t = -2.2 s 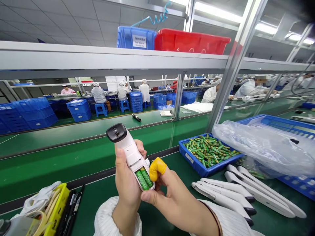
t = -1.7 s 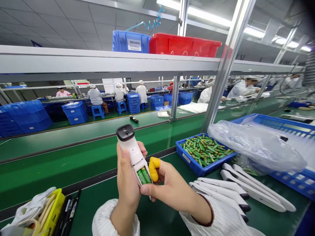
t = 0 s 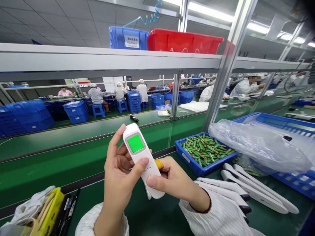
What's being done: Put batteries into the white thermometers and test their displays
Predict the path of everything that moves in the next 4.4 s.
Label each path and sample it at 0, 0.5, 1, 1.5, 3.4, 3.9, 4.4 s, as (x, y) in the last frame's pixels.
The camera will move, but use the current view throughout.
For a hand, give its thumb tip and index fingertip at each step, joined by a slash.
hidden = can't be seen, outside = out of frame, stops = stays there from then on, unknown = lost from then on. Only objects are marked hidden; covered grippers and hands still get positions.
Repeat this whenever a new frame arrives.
white thermometer: (143, 161) (119, 210) outside outside outside hidden hidden

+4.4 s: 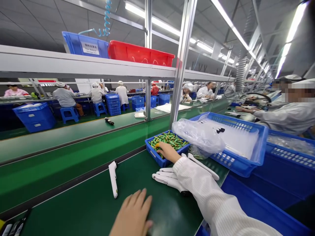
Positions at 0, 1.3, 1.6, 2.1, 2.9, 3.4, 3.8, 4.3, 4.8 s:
white thermometer: (168, 182) (69, 170) (54, 171) (50, 175) (37, 168) (55, 161) (70, 152) (90, 156) (124, 163)
pair of green batteries: hidden (93, 175) (83, 187) (81, 182) (66, 183) (76, 177) (90, 168) (99, 174) hidden
right hand: (157, 150)/(156, 149) (89, 173)/(101, 169) (89, 189)/(74, 192) (80, 182)/(79, 183) (68, 189)/(74, 182) (69, 192)/(88, 183) (86, 180)/(98, 173) (123, 155)/(121, 151) (159, 150)/(160, 146)

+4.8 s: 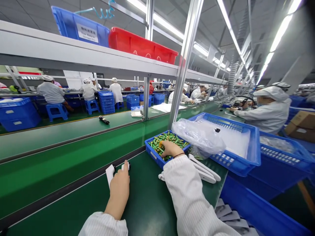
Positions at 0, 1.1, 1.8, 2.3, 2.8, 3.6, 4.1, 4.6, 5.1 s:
white thermometer: (125, 168) (126, 178) stops
white thermometer: hidden (164, 180) (93, 157) hidden (62, 170) hidden (108, 163) (145, 166) (133, 167)
pair of green batteries: hidden (169, 126) (139, 164) (126, 186) (105, 188) (105, 184) (118, 184) hidden hidden
left hand: (125, 175)/(126, 161) (162, 182)/(165, 182) (111, 151)/(112, 135) (84, 164)/(101, 155) (69, 156)/(94, 153) (81, 163)/(95, 143) (110, 148)/(128, 143) (139, 174)/(139, 159) (163, 185)/(168, 178)
right hand: (160, 152)/(161, 147) (171, 120)/(168, 124) (134, 151)/(134, 153) (108, 182)/(108, 182) (106, 202)/(105, 191) (89, 228)/(108, 180) (142, 157)/(144, 157) (164, 153)/(164, 146) (161, 145)/(163, 144)

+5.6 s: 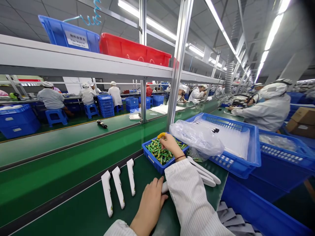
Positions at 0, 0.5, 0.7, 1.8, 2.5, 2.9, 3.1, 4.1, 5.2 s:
white thermometer: (165, 187) (123, 170) (90, 179) hidden hidden hidden (21, 191) (119, 188) (111, 196)
white thermometer: (192, 178) (192, 178) (192, 178) (192, 178) (192, 178) (192, 178) (192, 178) (203, 181) (92, 172)
pair of green batteries: (162, 144) (155, 130) (140, 149) (87, 205) (67, 207) (74, 205) (99, 192) hidden hidden
left hand: (162, 193)/(165, 184) (136, 161)/(130, 159) (108, 153)/(113, 150) (37, 177)/(60, 173) (30, 174)/(63, 170) (36, 174)/(69, 162) (65, 163)/(88, 147) (122, 182)/(110, 168) (106, 153)/(107, 153)
right hand: (157, 138)/(158, 139) (156, 131)/(155, 133) (143, 140)/(138, 138) (86, 212)/(87, 212) (78, 222)/(75, 214) (74, 222)/(89, 202) (88, 210)/(95, 178) (175, 169)/(173, 167) (158, 154)/(156, 151)

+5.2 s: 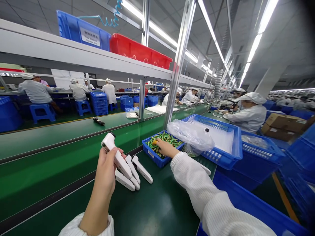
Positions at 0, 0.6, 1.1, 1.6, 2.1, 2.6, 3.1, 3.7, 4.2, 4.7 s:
white thermometer: (117, 156) (113, 157) (113, 158) (99, 163) (77, 164) (78, 164) (75, 163) (74, 159) (98, 165) (101, 199)
white thermometer: (193, 164) (193, 164) (193, 164) (193, 164) (193, 164) (193, 164) (193, 164) (193, 164) (193, 164) (185, 171)
white thermometer: (204, 168) (204, 168) (204, 168) (204, 168) (204, 168) (204, 168) (204, 168) (204, 168) (204, 168) (188, 166)
pair of green batteries: hidden hidden hidden (145, 140) (117, 176) (116, 176) (98, 181) (99, 181) (101, 183) hidden
left hand: (117, 145)/(116, 145) (115, 144)/(115, 144) (115, 144)/(115, 143) (102, 143)/(109, 149) (78, 147)/(96, 158) (68, 151)/(87, 159) (43, 155)/(70, 135) (58, 150)/(86, 136) (105, 144)/(106, 139) (110, 179)/(103, 178)
right hand: (158, 149)/(155, 146) (155, 146)/(156, 145) (149, 148)/(150, 146) (145, 138)/(143, 135) (109, 179)/(107, 173) (105, 184)/(106, 183) (116, 173)/(105, 174) (92, 201)/(103, 180) (164, 149)/(163, 145) (191, 179)/(188, 169)

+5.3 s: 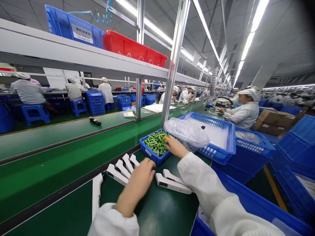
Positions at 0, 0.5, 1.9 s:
white thermometer: (173, 184) (176, 193) (108, 162)
left hand: (150, 170)/(153, 167) (167, 199)/(168, 189) (95, 144)/(103, 136)
right hand: (165, 146)/(164, 143) (161, 141)/(163, 139) (173, 148)/(175, 148)

